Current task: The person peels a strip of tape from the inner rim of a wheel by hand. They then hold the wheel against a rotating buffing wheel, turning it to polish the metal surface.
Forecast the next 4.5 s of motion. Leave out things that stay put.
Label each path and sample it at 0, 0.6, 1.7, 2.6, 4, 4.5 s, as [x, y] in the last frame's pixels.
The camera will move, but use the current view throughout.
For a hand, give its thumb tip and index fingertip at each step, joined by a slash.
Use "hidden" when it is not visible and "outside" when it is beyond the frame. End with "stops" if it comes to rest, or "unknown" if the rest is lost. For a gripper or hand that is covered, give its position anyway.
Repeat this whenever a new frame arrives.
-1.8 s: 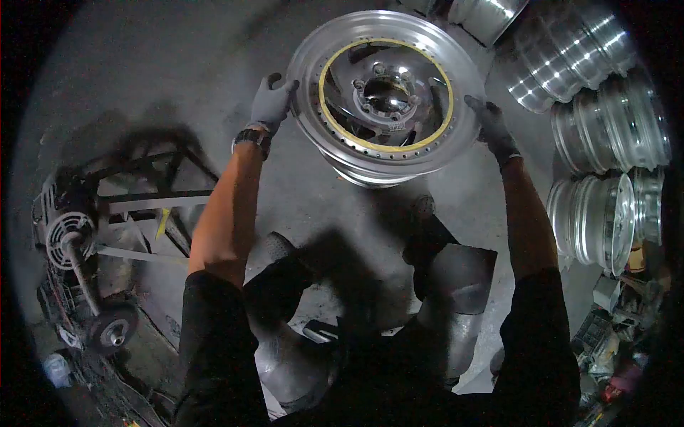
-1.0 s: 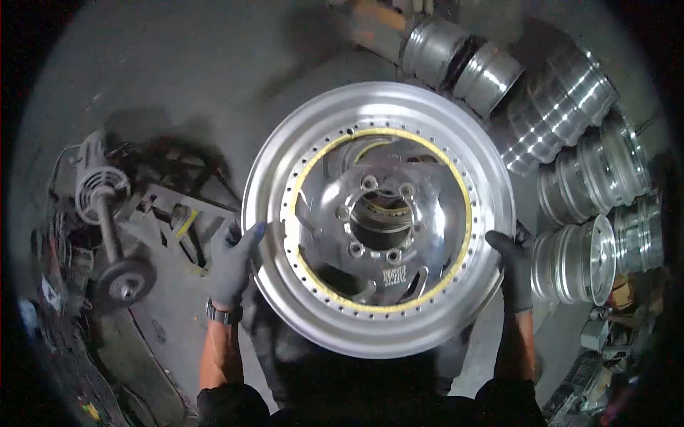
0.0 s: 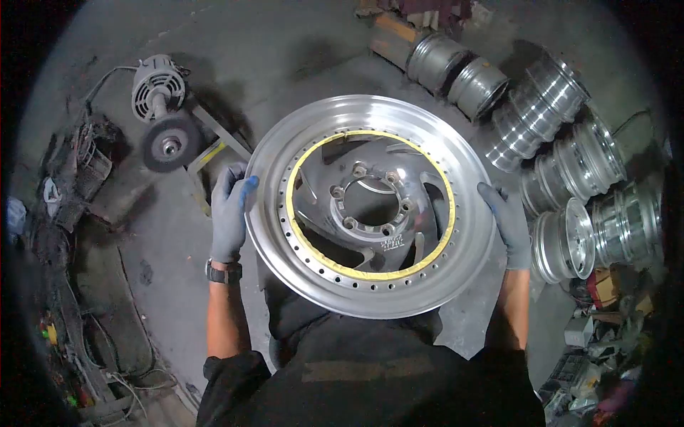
silver six-lug alloy wheel: [371, 205] [360, 199] [360, 207] [367, 199] [339, 199] [338, 199]
strip of yellow tape: [374, 275] [376, 269] [384, 272] [378, 269] [399, 279] [400, 279]
left hand: [252, 180]/[257, 180] [249, 193]/[263, 198] [236, 193]/[263, 199] [242, 195]/[259, 199] [238, 198]/[254, 203] [239, 196]/[258, 205]
right hand: [484, 189]/[480, 189] [454, 136]/[454, 126] [439, 126]/[440, 118] [371, 134]/[370, 119] [335, 126]/[333, 119] [341, 122]/[336, 116]

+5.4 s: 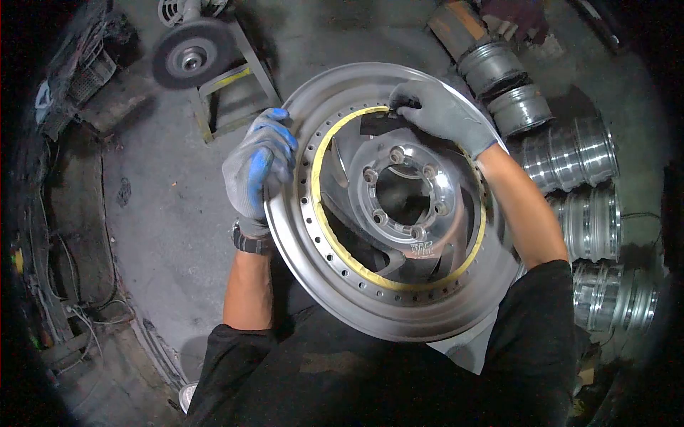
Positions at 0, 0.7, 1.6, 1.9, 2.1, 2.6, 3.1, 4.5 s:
silver six-lug alloy wheel: [397, 200] [399, 199] [407, 197] [415, 200] [418, 203] [418, 209] [412, 210] [406, 208]
strip of yellow tape: [406, 287] [407, 287] [400, 287] [396, 285] [396, 286] [421, 288] [454, 299] [338, 78]
left hand: [268, 158]/[285, 171] [271, 158]/[285, 171] [268, 159]/[284, 173] [270, 156]/[287, 174] [270, 154]/[285, 175] [284, 149]/[292, 163] [264, 145]/[282, 166] [265, 161]/[280, 174]
right hand: [403, 111]/[398, 102] [407, 119]/[396, 105] [447, 102]/[444, 92] [510, 123]/[516, 115] [545, 141]/[554, 136] [639, 259]/[641, 265] [646, 261]/[648, 255] outside/[376, 6]

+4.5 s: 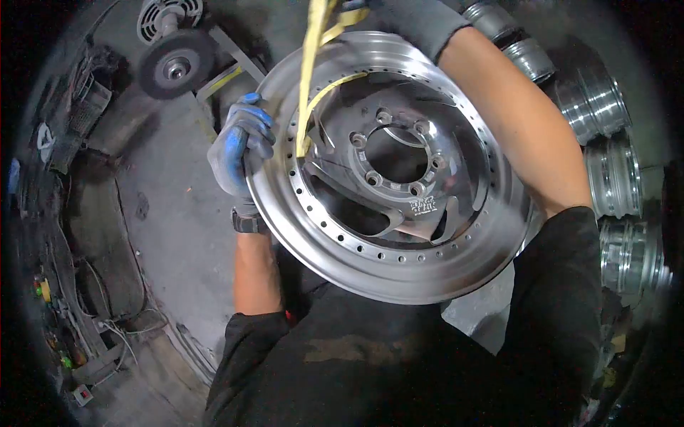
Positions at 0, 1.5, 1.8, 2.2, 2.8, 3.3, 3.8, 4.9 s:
silver six-lug alloy wheel: [393, 163] [414, 162] [411, 164] [402, 162] [403, 163] [364, 161] [295, 167] [231, 125]
strip of yellow tape: [311, 53] [510, 225] [461, 273] [463, 247] [463, 247] [463, 247] hidden hidden
left hand: [242, 139]/[263, 150] [280, 130]/[283, 133] [289, 120]/[293, 123] [277, 115]/[283, 116] [235, 144]/[257, 150] [175, 171]/[208, 177] [142, 227]/[165, 227] [120, 182]/[139, 177]
right hand: outside [510, 236]/[513, 232] [478, 259]/[477, 257] [508, 243]/[511, 239] [542, 113]/[516, 123] [485, 47]/[458, 66] [368, 7]/[349, 38] outside/[320, 22]

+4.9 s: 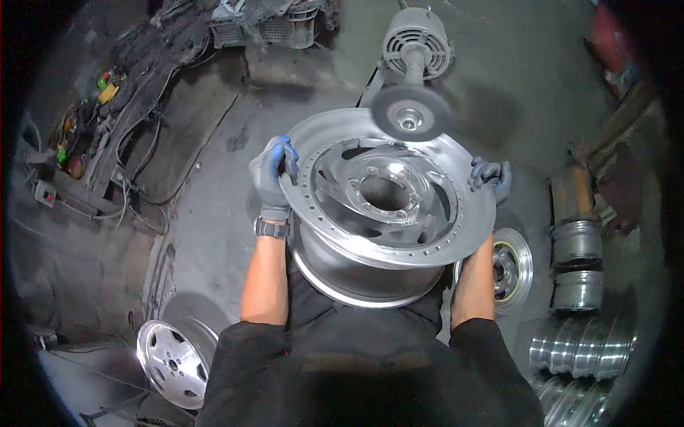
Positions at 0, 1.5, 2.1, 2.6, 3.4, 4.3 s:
left hand: [275, 145]/[291, 158] [274, 131]/[287, 157] [267, 134]/[284, 162] [266, 138]/[283, 162] [267, 147]/[283, 168] [266, 132]/[280, 158]
right hand: [508, 163]/[489, 177] [533, 184]/[509, 198] [531, 181]/[506, 196] [532, 181]/[506, 195] [516, 156]/[496, 172] [525, 170]/[502, 184]

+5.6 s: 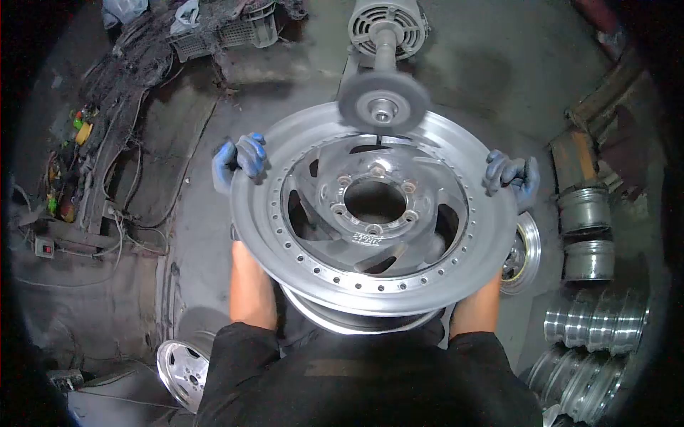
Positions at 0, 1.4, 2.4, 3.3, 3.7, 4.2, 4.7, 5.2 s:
silver six-lug alloy wheel: [374, 208] [371, 213] [366, 212] [364, 214] [362, 216] [359, 216] [367, 215] [368, 217]
left hand: [225, 146]/[244, 175] [217, 157]/[238, 185] [220, 158]/[241, 181] [220, 163]/[241, 183] [213, 173]/[240, 193] [209, 182]/[235, 202] [218, 165]/[239, 192] [218, 172]/[240, 191]
right hand: [533, 159]/[509, 181] [529, 152]/[506, 172] [532, 156]/[507, 177] [533, 156]/[508, 175] [533, 155]/[503, 162] [513, 133]/[495, 155] [529, 154]/[507, 177] [527, 152]/[505, 176]

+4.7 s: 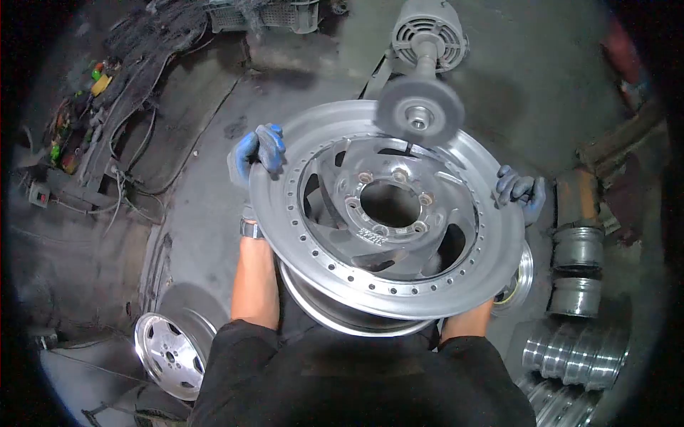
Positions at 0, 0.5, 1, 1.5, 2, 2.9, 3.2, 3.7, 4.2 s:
left hand: [247, 136]/[263, 167] [247, 143]/[264, 166] [247, 144]/[264, 167] [247, 169]/[265, 190] [250, 142]/[267, 163] [247, 154]/[264, 170] [248, 161]/[263, 177] [249, 146]/[266, 166] [243, 153]/[261, 175]
right hand: [541, 179]/[519, 198] [539, 177]/[517, 196] [539, 176]/[516, 194] [527, 156]/[505, 169] [539, 181]/[518, 203] [536, 172]/[515, 191] [533, 170]/[514, 186] [538, 178]/[517, 198] [535, 173]/[513, 191]

